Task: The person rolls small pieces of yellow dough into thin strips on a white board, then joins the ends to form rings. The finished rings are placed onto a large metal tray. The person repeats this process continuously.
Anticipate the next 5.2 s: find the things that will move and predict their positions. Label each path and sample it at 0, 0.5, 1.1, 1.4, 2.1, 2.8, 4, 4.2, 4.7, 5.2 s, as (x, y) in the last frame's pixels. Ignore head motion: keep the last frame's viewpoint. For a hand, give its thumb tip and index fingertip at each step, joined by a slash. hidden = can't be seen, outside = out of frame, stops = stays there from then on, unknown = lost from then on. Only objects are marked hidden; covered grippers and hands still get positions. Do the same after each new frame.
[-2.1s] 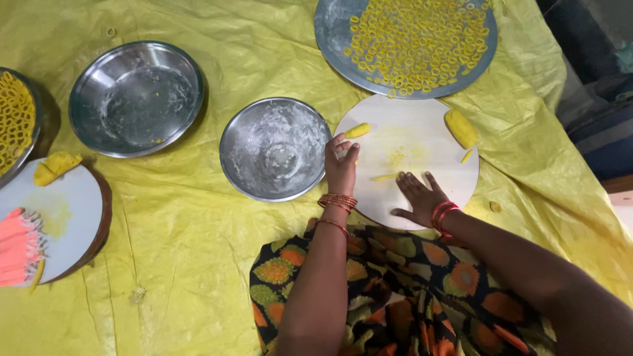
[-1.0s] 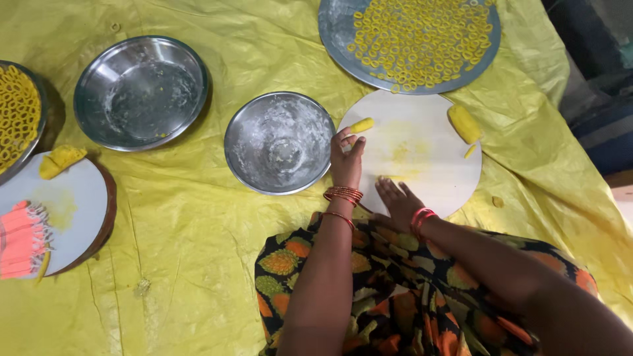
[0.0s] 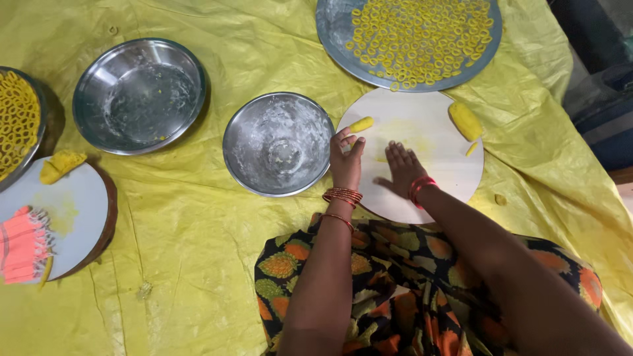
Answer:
thin yellow dough strip (ring): (387, 159) (391, 182) (386, 164) (389, 173) (398, 191) (391, 176) (402, 190) (406, 187) (408, 178) (396, 176)
short yellow dough piece: hidden hidden hidden hidden hidden hidden hidden hidden (423, 175) (442, 159)
left hand: (362, 139)/(348, 130) (362, 144)/(347, 134) (360, 141)/(346, 130) (359, 142)/(345, 132) (361, 144)/(347, 134) (365, 145)/(350, 133) (396, 198)/(394, 191) (398, 190)/(395, 188) (403, 182)/(399, 178) (389, 169)/(392, 172)
right hand: (374, 180)/(387, 147) (387, 233)/(395, 198) (384, 177)/(400, 145) (388, 200)/(399, 164) (404, 215)/(413, 181) (388, 195)/(398, 161) (410, 191)/(410, 190) (411, 189)/(409, 184) (410, 181)/(409, 178) (458, 153)/(459, 144)

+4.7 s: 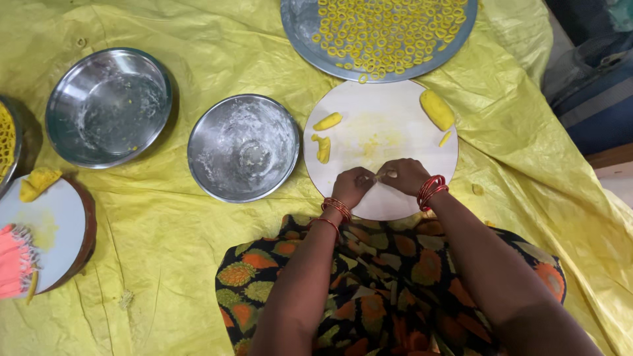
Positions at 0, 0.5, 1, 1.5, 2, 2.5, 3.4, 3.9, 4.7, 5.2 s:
thin yellow dough strip (ring): (378, 177) (367, 176) (366, 180) (361, 174) (365, 175) (370, 176) (369, 177) (369, 177) (368, 173) (379, 170)
short yellow dough piece: (391, 174) (411, 155) (431, 138) stops
left hand: (374, 181)/(371, 177) (360, 168)/(365, 171) (359, 172)/(360, 171) (339, 152)/(322, 145) (330, 138)/(316, 129) stops
right hand: (380, 180)/(381, 176) (433, 148)/(436, 137) (366, 188)/(367, 174) (362, 191)/(365, 162) (343, 183)/(347, 149) (368, 225)/(370, 188) (360, 186)/(366, 149) (380, 218)/(382, 183) (379, 204)/(382, 169) (365, 215)/(367, 179)

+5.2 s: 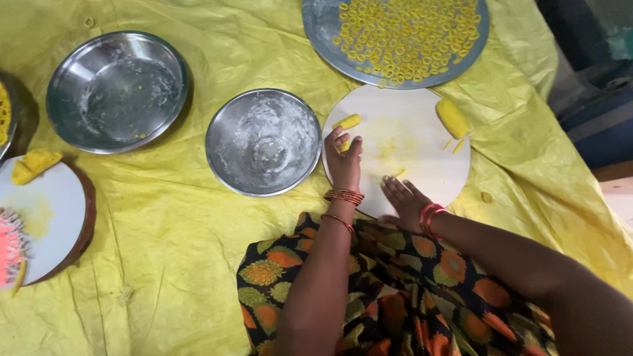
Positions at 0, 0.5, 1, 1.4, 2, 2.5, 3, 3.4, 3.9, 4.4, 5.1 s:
thin yellow dough strip (ring): (396, 175) (395, 180) (395, 186) (401, 173) (386, 186) (399, 184) (397, 187) (404, 181) (401, 173) (399, 170) (405, 172)
left hand: (359, 139)/(341, 128) (359, 139)/(341, 128) (360, 141)/(342, 129) (361, 141)/(343, 130) (367, 147)/(350, 135) (390, 191)/(377, 191) (388, 191)/(384, 187) (396, 182)/(393, 182) (389, 169)/(388, 160) (385, 167)/(386, 158) (392, 171)/(387, 164)
right hand: (380, 219)/(382, 184) (364, 188)/(372, 155) (395, 237)/(395, 202) (380, 208)/(385, 175) (385, 223)/(388, 189) (427, 184)/(433, 168) (433, 161)/(435, 151) (436, 154)/(435, 146) (420, 164)/(402, 161) (407, 177)/(401, 168) (418, 162)/(414, 156)

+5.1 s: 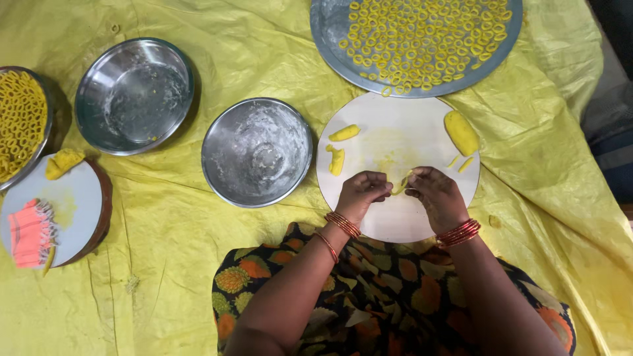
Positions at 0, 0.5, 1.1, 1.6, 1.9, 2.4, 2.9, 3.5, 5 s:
thin yellow dough strip (ring): (400, 188) (397, 188) (392, 193) (392, 198) (391, 202) (391, 195) (398, 193) (396, 195) (395, 198)
left hand: (388, 186)/(385, 177) (391, 189)/(393, 183) (389, 192)/(390, 189) (393, 190)/(391, 190) (389, 194)/(388, 193) (377, 183)/(388, 184) (395, 195)/(392, 191) (397, 199)/(394, 191) (391, 192)/(391, 196)
right hand: (415, 178)/(413, 170) (410, 182)/(404, 174) (401, 188)/(397, 181) (401, 190)/(397, 187) (401, 197)/(399, 180) (406, 191)/(401, 183) (408, 186)/(401, 182) (404, 191)/(400, 186) (400, 196)/(399, 189)

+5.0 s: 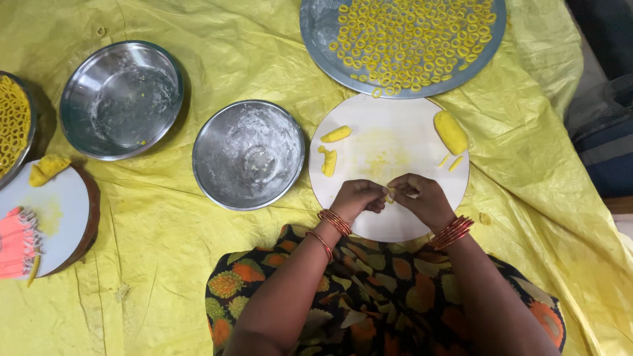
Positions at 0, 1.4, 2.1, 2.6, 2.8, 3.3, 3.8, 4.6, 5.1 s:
thin yellow dough strip (ring): (389, 196) (387, 191) hidden hidden hidden (368, 75) stops
short yellow dough piece: (444, 160) (444, 160) (444, 160) (444, 160) (444, 160) (444, 160) (444, 160) (429, 163) (380, 185)
left hand: (384, 190)/(384, 194) (379, 180)/(380, 193) (378, 146)/(376, 149) (371, 84)/(368, 84) (371, 87)/(367, 86) (384, 118)/(386, 124) (388, 173)/(392, 169) (365, 184)/(372, 176) (372, 187)/(374, 165)
right hand: (392, 193)/(391, 187) (395, 192)/(391, 179) (408, 176)/(403, 168) (408, 177)/(400, 170) (406, 176)/(399, 171) (415, 168)/(413, 156) (405, 182)/(407, 174) (418, 164)/(421, 155) (384, 188)/(380, 181)

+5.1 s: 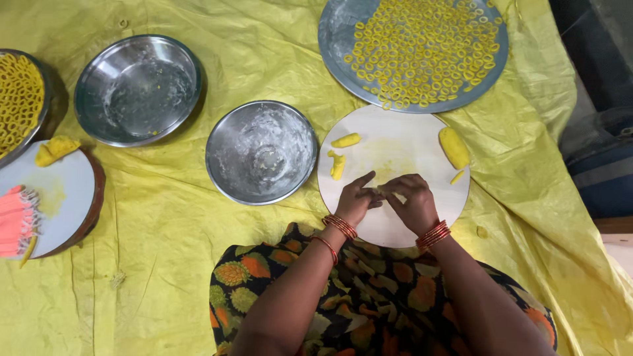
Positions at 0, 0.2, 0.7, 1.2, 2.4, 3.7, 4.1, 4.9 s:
left hand: (372, 193)/(374, 173) (372, 192)/(372, 173) (363, 173)/(350, 157) (342, 157)/(335, 146) (348, 161)/(340, 150) stops
right hand: (386, 194)/(383, 186) (382, 197)/(380, 189) (390, 193)/(391, 189) (367, 204)/(374, 178) (365, 225)/(378, 193) (362, 211)/(377, 182) (360, 232)/(367, 199) (369, 245)/(380, 211)

